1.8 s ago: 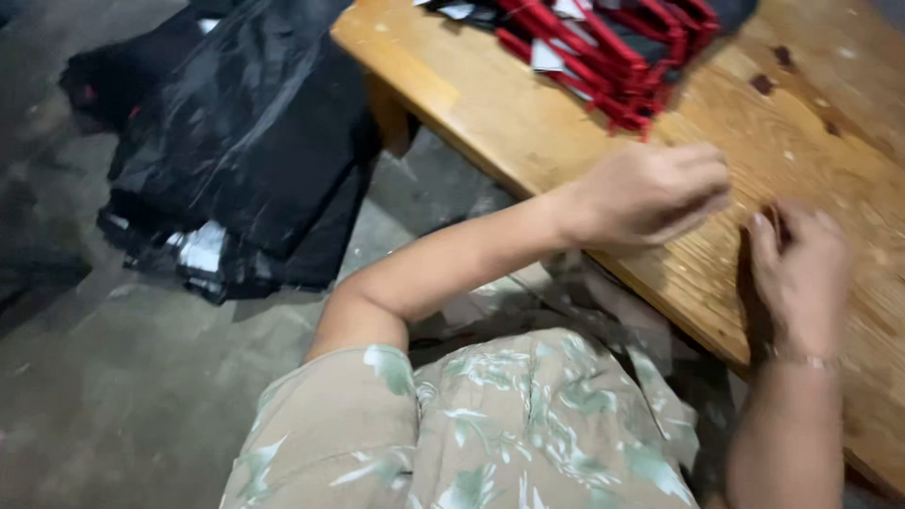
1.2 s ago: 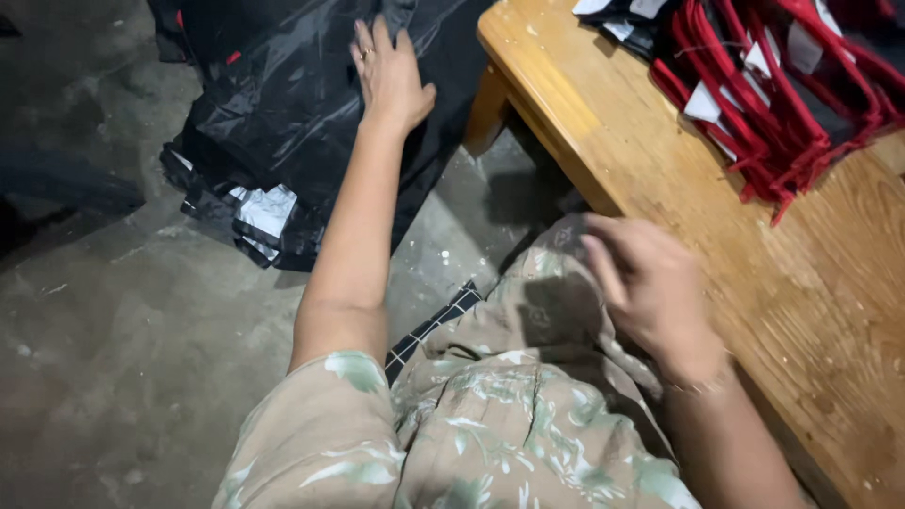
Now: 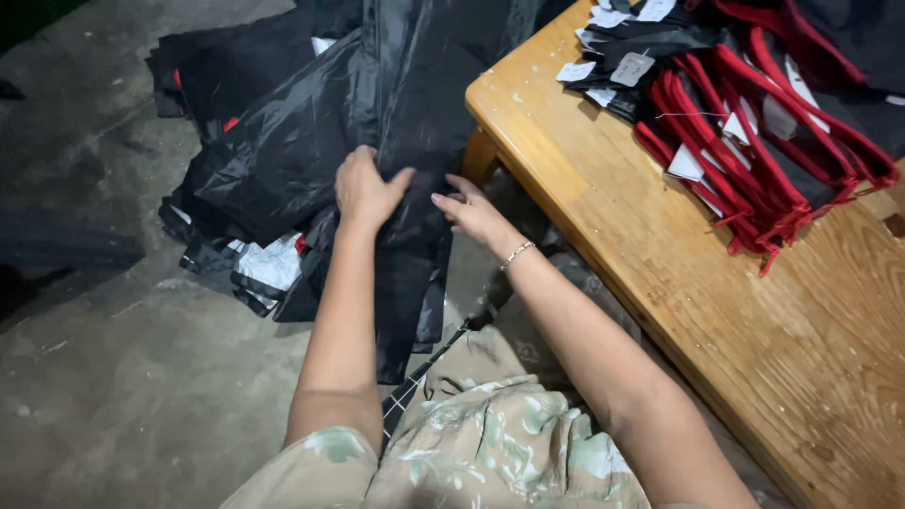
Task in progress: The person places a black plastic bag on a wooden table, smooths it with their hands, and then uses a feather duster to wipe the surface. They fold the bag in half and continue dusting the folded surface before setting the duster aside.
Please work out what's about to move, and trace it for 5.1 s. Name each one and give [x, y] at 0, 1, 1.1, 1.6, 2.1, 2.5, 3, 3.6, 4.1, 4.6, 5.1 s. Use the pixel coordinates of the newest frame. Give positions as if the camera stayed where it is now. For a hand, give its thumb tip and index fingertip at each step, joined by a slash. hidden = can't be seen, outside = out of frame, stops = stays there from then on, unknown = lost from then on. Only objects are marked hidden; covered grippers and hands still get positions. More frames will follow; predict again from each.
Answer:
black plastic bag with red marking: [396, 233] [371, 188] [421, 206] outside outside outside outside outside outside outside outside
stack of black pouches with red zippers: [756, 106] [756, 106] [756, 106] [756, 106] [756, 106] [756, 106] [756, 106] [831, 130] outside stops
left hand: [409, 174]/[376, 156] [374, 280]/[379, 243] [393, 279]/[398, 213] [666, 357]/[656, 344] outside outside [898, 346]/[899, 324] [901, 236]/[895, 186] outside/[888, 228] outside outside
right hand: [431, 195]/[448, 178] [415, 231]/[407, 204] [504, 229]/[496, 189] outside outside outside [904, 403]/outside [878, 384]/outside [840, 316]/outside outside outside

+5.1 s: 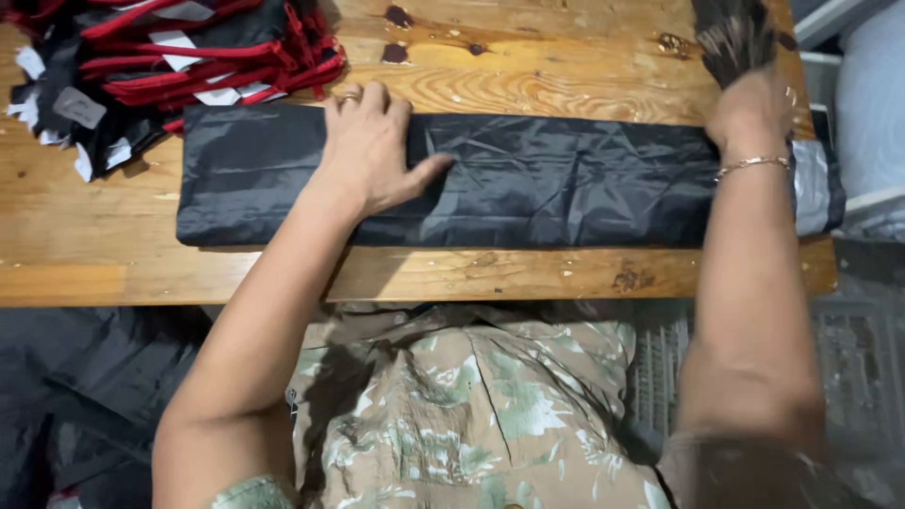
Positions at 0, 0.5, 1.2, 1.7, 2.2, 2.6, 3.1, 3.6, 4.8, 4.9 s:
black plastic bag with red marking: [509, 181] [522, 184] [524, 210] [524, 131] [538, 157] [538, 154] [544, 149] [549, 161] [538, 161] [538, 161]
feather duster with green handle: [749, 85] [739, 26] [511, 131] [605, 42] [603, 82] [630, 127] [604, 136] [620, 146] [599, 157] [581, 157]
left hand: [453, 157]/[398, 116] [458, 178]/[430, 114] [480, 197]/[459, 214] [488, 202]/[487, 214] [495, 259]/[476, 205] [429, 116]/[415, 56] [434, 117]/[406, 71] [438, 128]/[407, 83] [419, 96]/[405, 61] [419, 97]/[406, 63]
right hand: [696, 96]/[756, 82] [684, 33]/outside [494, 145]/[496, 132] [595, 55]/[591, 34] [577, 105]/[578, 31] [597, 100]/[627, 60] [577, 116]/[578, 68] [584, 125]/[592, 76] [562, 131]/[562, 86] [545, 137]/[540, 91]

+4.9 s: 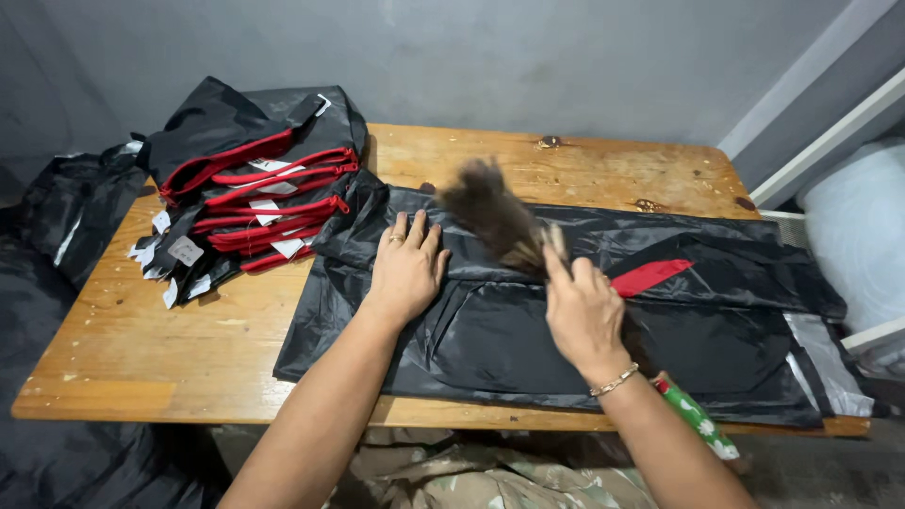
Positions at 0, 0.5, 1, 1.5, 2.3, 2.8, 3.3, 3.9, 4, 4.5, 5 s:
feather duster with green handle: [583, 300] [650, 317] [589, 318] [547, 322] [718, 325] [670, 325] [626, 326] [588, 314] [569, 319] [701, 328] [604, 323]
left hand: [448, 252]/[438, 228] [452, 258]/[437, 232] [450, 268]/[434, 236] [443, 279]/[421, 225] [442, 282]/[425, 228] [458, 243]/[447, 203] [441, 234]/[445, 200] [430, 223]/[400, 178] [434, 223]/[403, 177] [462, 250]/[433, 203] [450, 235]/[428, 199]
right hand: [553, 284]/[546, 249] [628, 297]/[617, 275] [569, 298]/[560, 268] [514, 299]/[500, 277] [694, 305]/[695, 280] [645, 299]/[638, 289] [599, 297]/[589, 273] [553, 277]/[552, 263] [529, 284]/[528, 269] [674, 301]/[675, 290] [579, 297]/[576, 284]

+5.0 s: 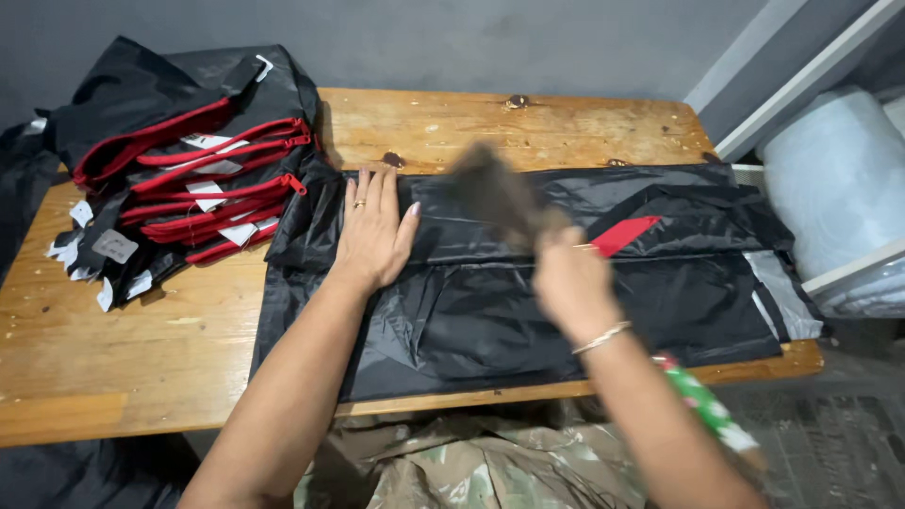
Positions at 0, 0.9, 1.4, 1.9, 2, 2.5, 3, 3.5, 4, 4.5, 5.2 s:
feather duster with green handle: [583, 290] [490, 299] [512, 307] [553, 299] [533, 310] [656, 284] [731, 262] [593, 287] [572, 295] [490, 308] [463, 280]
left hand: [420, 209]/[393, 171] [403, 205]/[345, 153] [416, 206]/[378, 164] [421, 224]/[391, 175] [408, 236]/[382, 182] [398, 209]/[394, 168] [406, 329]/[430, 302] [431, 294]/[397, 258] [434, 298]/[404, 250] [434, 302]/[400, 253] [434, 306]/[389, 248]
right hand: [556, 265]/[553, 251] [445, 275]/[441, 269] [470, 289]/[461, 272] [524, 270]/[520, 260] [493, 287]/[484, 263] [614, 252]/[621, 227] [687, 241]/[701, 172] [564, 254]/[558, 225] [534, 265]/[526, 242] [451, 274]/[437, 262] [435, 225]/[437, 234]

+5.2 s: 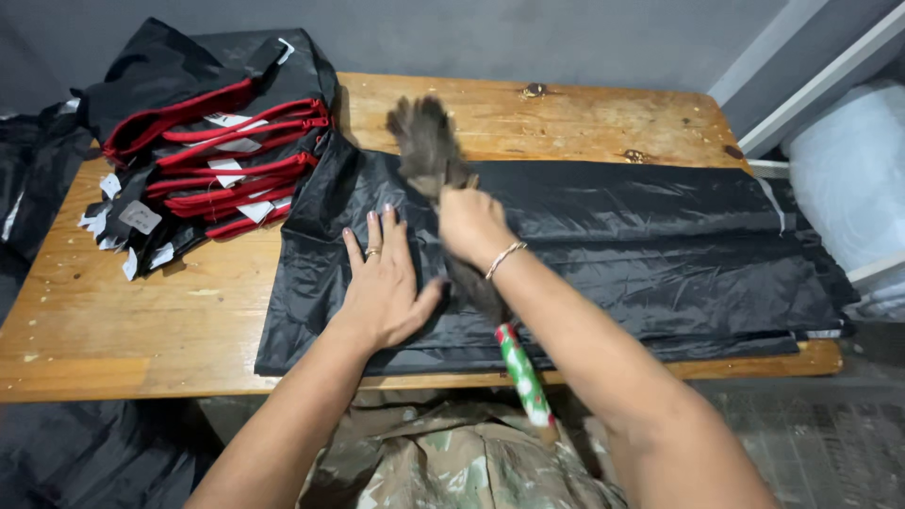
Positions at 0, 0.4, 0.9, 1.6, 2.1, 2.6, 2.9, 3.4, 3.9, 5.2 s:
feather duster with green handle: [474, 262] [565, 281] [493, 310] [487, 331] [574, 297] [453, 282] [543, 266] [693, 290] [501, 313] [553, 310]
left hand: [445, 285]/[402, 226] [422, 281]/[413, 227] [429, 279]/[414, 230] [445, 297]/[416, 255] [448, 293]/[419, 231] [439, 304]/[399, 225] [447, 300]/[399, 228] [450, 298]/[419, 234] [448, 303]/[411, 236] [441, 288]/[417, 222]
right hand: [448, 205]/[450, 215] [546, 231]/[547, 224] [465, 275]/[458, 248] [468, 296]/[454, 269] [558, 250]/[559, 252] [416, 226]/[419, 222] [517, 204]/[522, 199] [688, 238]/[689, 256] [467, 268]/[466, 259] [528, 267]/[531, 238]

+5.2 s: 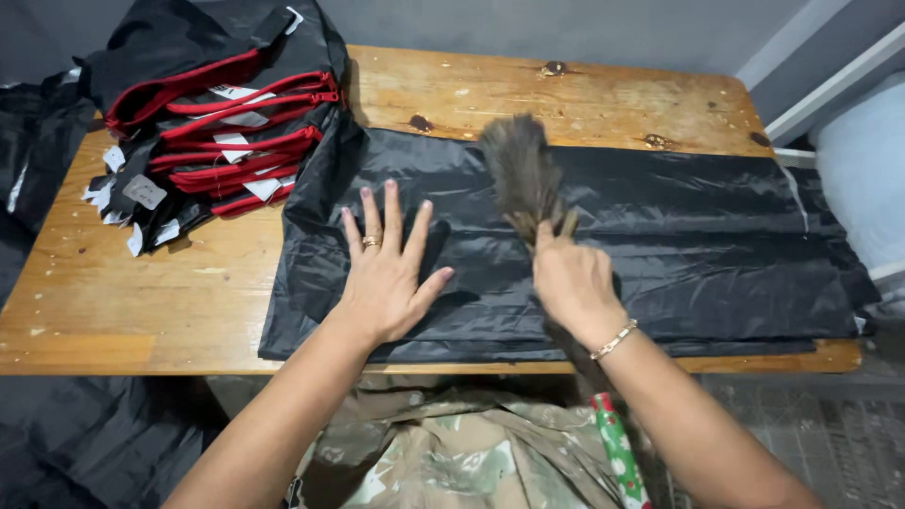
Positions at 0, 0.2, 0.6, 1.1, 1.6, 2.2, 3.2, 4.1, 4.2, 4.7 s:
feather duster with green handle: [566, 300] [487, 346] [677, 283] [597, 263] [503, 273] [649, 277] [554, 268] [536, 237] [523, 248] [565, 298]
left hand: [451, 273]/[428, 204] [456, 280]/[417, 199] [464, 290]/[448, 231] [464, 295]/[438, 221] [462, 303]/[425, 210] [463, 300]/[448, 234] [462, 302]/[447, 241] [464, 304]/[448, 222] [466, 307]/[432, 211] [469, 313]/[426, 208]
right hand: [541, 255]/[545, 225] [458, 319]/[452, 301] [661, 230]/[671, 237] [569, 212]/[572, 213] [458, 220]/[473, 232] [627, 219]/[634, 245] [514, 243]/[487, 227] [492, 220]/[468, 214] [484, 230]/[453, 223] [518, 282]/[493, 258]

